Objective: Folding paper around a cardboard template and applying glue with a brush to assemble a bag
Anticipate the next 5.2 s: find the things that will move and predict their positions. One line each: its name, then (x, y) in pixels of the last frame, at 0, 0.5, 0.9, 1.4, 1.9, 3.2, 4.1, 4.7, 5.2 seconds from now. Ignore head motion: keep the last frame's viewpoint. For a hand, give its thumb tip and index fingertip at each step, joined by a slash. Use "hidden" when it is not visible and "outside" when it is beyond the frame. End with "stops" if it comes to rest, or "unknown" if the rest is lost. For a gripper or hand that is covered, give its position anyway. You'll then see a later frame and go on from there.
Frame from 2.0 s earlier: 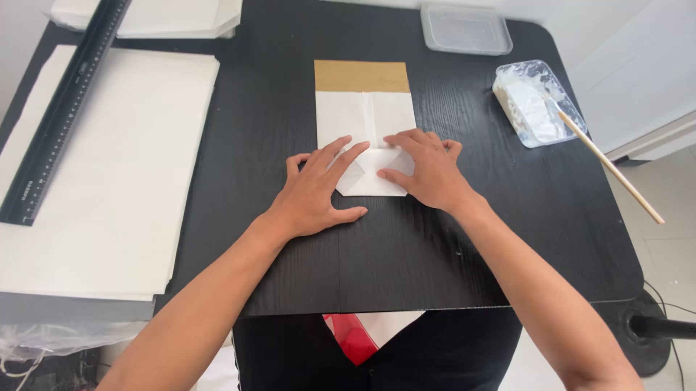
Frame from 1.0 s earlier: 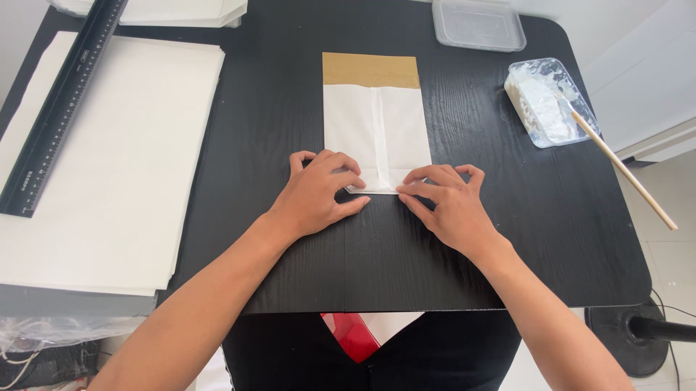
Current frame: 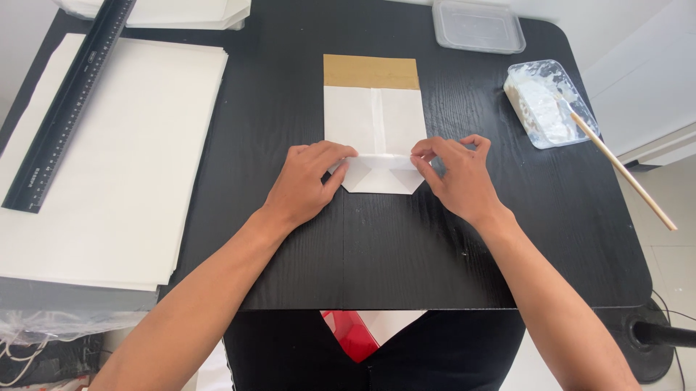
white paper bag: (376, 138) (375, 138) (374, 138) (375, 138) (375, 140) (373, 138) (380, 160) (405, 260) (398, 290)
brown cardboard template: (372, 73) (371, 72) (370, 72) (371, 73) (369, 74) (370, 73) (373, 89) (381, 176) (363, 206)
left hand: (346, 164)/(358, 153) (350, 165)/(357, 156) (352, 166)/(356, 164) (352, 169)/(357, 167) (359, 197)/(356, 192) (357, 173)/(355, 176) (368, 218)/(358, 217) (361, 200)/(364, 164) (355, 193)/(311, 204)
right hand: (416, 161)/(414, 156) (398, 164)/(396, 158) (391, 170)/(389, 166) (389, 172)/(387, 166) (407, 200)/(404, 193) (394, 174)/(392, 174) (413, 222)/(407, 213) (486, 321)/(480, 344) (463, 330)/(443, 318)

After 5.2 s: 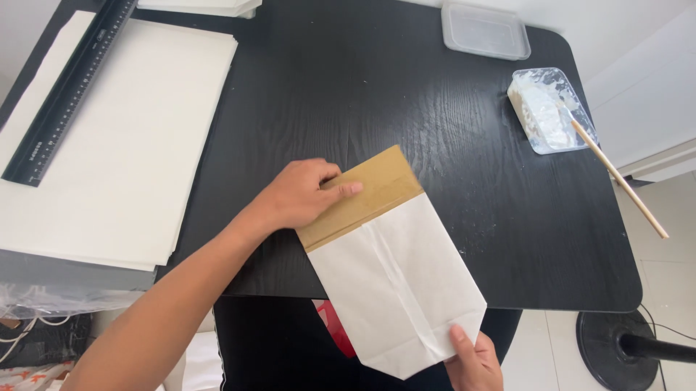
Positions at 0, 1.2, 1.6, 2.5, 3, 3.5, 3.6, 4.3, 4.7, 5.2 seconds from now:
white paper bag: (396, 285) (376, 274) (466, 263) (350, 125) outside outside outside outside outside outside
brown cardboard template: (364, 201) (322, 183) (276, 155) (336, 164) stops
black ruler: (68, 84) (68, 84) (68, 84) (68, 84) (68, 84) (58, 24) (60, 29) (85, 32) (91, 34) (94, 30)
left hand: (360, 184)/(316, 192) (281, 170)/(221, 202) (143, 82)/(118, 151) (268, 94)/(261, 51) (92, 19)/outside (77, 47)/(59, 12) (78, 42)/(61, 13) (107, 46)/(95, 15) (111, 49)/(97, 16) (117, 47)/(99, 18)
right hand: (457, 328)/(438, 316) (413, 342)/(412, 327) (507, 316)/(513, 296) (434, 136)/(463, 118) outside outside outside outside outside (212, 20)/outside

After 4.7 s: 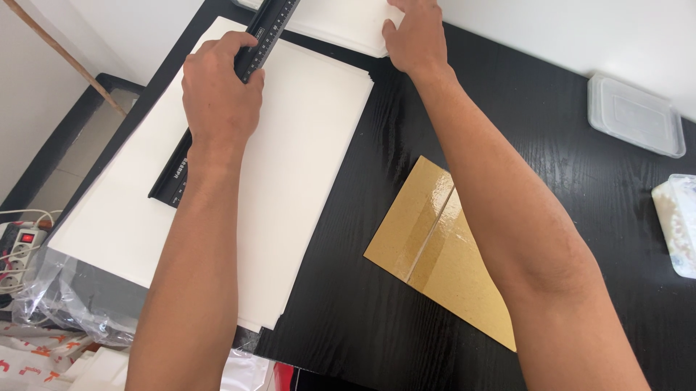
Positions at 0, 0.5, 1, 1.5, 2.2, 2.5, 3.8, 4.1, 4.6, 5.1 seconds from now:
white paper bag: (339, 20) (343, 8) (345, 2) (348, 9) (358, 14) stops
brown cardboard template: (452, 255) (452, 255) (452, 255) (452, 255) (452, 255) (452, 255) (452, 255) (452, 255) (452, 255) (546, 271)
black ruler: (246, 65) (248, 61) (256, 63) (261, 66) (263, 68) (262, 69) (264, 67) (262, 66) (264, 64) (256, 73)
white paper sheet: (252, 179) (252, 179) (252, 179) (252, 179) (252, 179) (252, 179) (271, 190) (280, 205) (322, 233) (436, 258)
left hand: (254, 76)/(252, 42) (259, 76)/(252, 44) (263, 82)/(258, 58) (264, 84)/(263, 67) (266, 83)/(265, 70) (265, 83)/(265, 70) (267, 83)/(267, 72) (266, 83)/(267, 71) (266, 84)/(267, 72) (408, 166)/(411, 157)
right hand: (388, 20)/outside (351, 56)/(392, 7) (350, 52)/(388, 11) (347, 57)/(372, 1) (314, 237)/(302, 229) (315, 235)/(303, 228) (325, 208)/(319, 222) (329, 226)/(326, 235) (391, 268)/(385, 273) (491, 316)/(496, 290)

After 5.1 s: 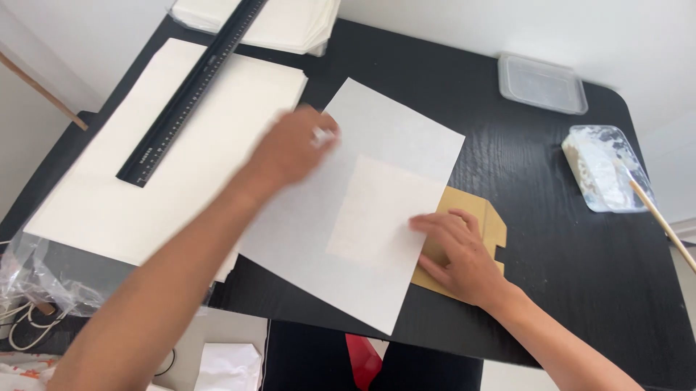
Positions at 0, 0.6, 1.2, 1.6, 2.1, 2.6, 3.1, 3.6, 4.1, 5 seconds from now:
brown cardboard template: (457, 212) (528, 310) (493, 202) (430, 182) (431, 179) (430, 193) (429, 191) (428, 189) (429, 181) (429, 181)
white paper sheet: (353, 206) (393, 191) (403, 220) (415, 265) (419, 262) (409, 277) (409, 277) (411, 277) (417, 265) (417, 266)
left hand: (329, 137)/(333, 131) (394, 185)/(396, 171) (388, 183)/(394, 169) (376, 168)/(377, 157) (376, 170)/(382, 156) (379, 175)/(384, 160) (375, 177)/(377, 166) (375, 176)/(377, 164) (377, 179)/(377, 165) (377, 182)/(379, 167)
right hand: (412, 254)/(412, 230) (538, 328)/(570, 273) (560, 208)/(561, 195) (482, 173)/(479, 170) (490, 184)/(489, 171) (487, 193)/(488, 182) (482, 207)/(481, 183) (483, 198)/(481, 175) (481, 200)/(476, 176) (479, 207)/(473, 176)

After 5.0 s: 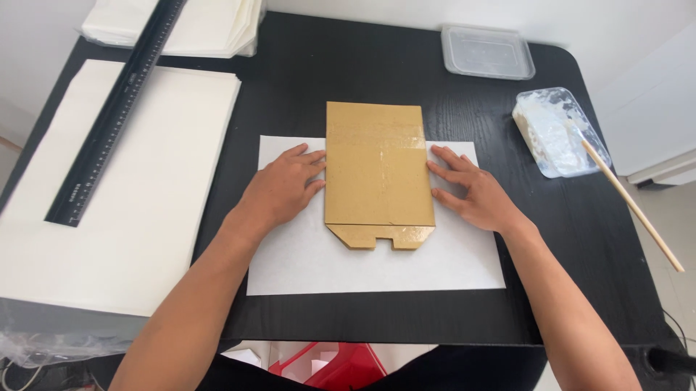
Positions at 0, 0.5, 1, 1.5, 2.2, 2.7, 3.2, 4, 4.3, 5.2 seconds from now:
wooden glue brush: (626, 199) (626, 199) (626, 199) (626, 199) (626, 199) (626, 199) (619, 190) (618, 183) (600, 185) (601, 186)
right hand: (432, 192)/(423, 162) (431, 192)/(424, 160) (433, 192)/(426, 160) (432, 193)/(427, 161) (430, 192)/(424, 161) (596, 144)/(599, 121) (610, 183)/(626, 193) (591, 163)/(593, 155) (587, 161)/(592, 156) (434, 179)/(431, 167)

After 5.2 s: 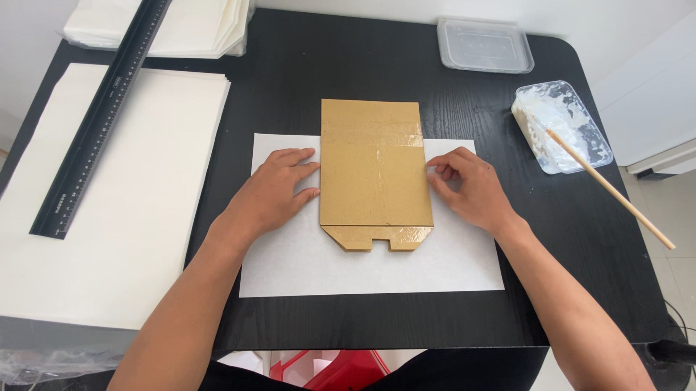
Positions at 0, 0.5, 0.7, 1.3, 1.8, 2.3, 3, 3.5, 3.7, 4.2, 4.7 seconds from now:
white paper sheet: (371, 265) (371, 265) (371, 265) (371, 265) (371, 265) (371, 265) (371, 266) (384, 271) (399, 270) (389, 261) (387, 260)
left hand: (318, 188)/(318, 164) (318, 188)/(319, 166) (319, 188)/(319, 166) (319, 188)/(318, 167) (319, 187)/(318, 167) (319, 188)/(318, 167) (283, 180)/(278, 144) (325, 159)/(307, 150) (377, 170)/(353, 157) (403, 191)/(381, 169) (362, 189)/(374, 180)

